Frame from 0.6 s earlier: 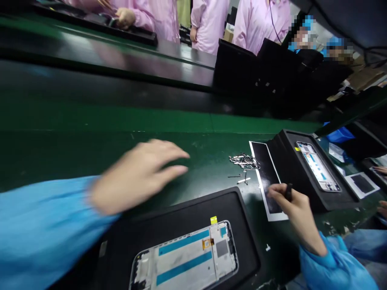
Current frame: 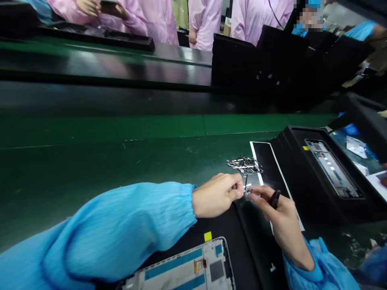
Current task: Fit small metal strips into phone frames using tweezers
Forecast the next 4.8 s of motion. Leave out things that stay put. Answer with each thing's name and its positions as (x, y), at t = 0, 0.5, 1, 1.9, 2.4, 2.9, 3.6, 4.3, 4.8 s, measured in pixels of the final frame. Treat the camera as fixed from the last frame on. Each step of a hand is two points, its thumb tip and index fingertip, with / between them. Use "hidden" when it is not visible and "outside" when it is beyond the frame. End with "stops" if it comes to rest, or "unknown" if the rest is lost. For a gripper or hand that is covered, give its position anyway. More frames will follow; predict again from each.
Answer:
black tweezers: (273, 200) (281, 209) (293, 250) (315, 289) outside outside outside outside outside
small metal strip: (247, 188) (248, 214) (252, 218) (253, 232) (221, 285) hidden hidden hidden hidden
left hand: (239, 191)/(239, 198) (251, 228)/(249, 221) (256, 227)/(254, 221) (242, 239)/(248, 262) (201, 283)/outside (193, 250)/(194, 270) (198, 246)/(200, 261) (197, 244)/(197, 264) (194, 245)/(195, 266)
right hand: (252, 195)/(250, 193) (255, 206)/(252, 217) (263, 237)/(256, 241) (259, 252)/(257, 237) (233, 284)/outside (245, 273)/(243, 271) (227, 285)/(211, 271) outside/(211, 274) outside/(210, 274)

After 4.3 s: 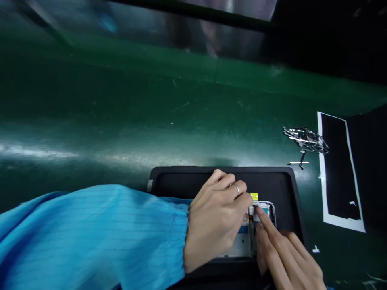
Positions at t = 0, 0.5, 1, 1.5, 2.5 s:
black tweezers: (268, 285) (259, 284) (249, 282) (253, 282) (261, 283)
right hand: (271, 248)/(256, 229) (266, 247)/(252, 228) (262, 244)/(250, 224) (265, 258)/(250, 230) (266, 246)/(251, 226)

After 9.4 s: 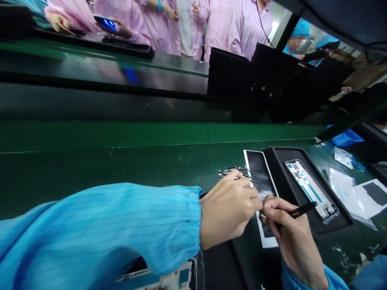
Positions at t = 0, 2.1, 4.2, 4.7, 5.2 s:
black tweezers: (294, 213) hidden (324, 258) stops
small metal strip: (261, 213) (236, 288) hidden hidden hidden
right hand: (267, 206)/(265, 216) outside (304, 249)/(299, 245) (299, 248)/(296, 247) (302, 249)/(301, 246)

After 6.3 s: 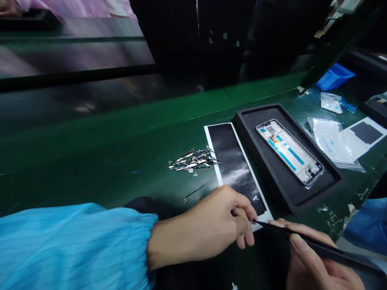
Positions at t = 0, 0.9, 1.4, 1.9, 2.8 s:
black tweezers: (314, 244) (314, 245) (316, 248) (328, 247) hidden
left hand: (252, 227)/(261, 232) (252, 227)/(259, 238) (253, 229)/(261, 241) (258, 218)/(261, 227) unknown
right hand: (289, 239)/(289, 229) (287, 236)/(284, 226) (288, 239)/(286, 229) (303, 231)/(302, 232) unknown

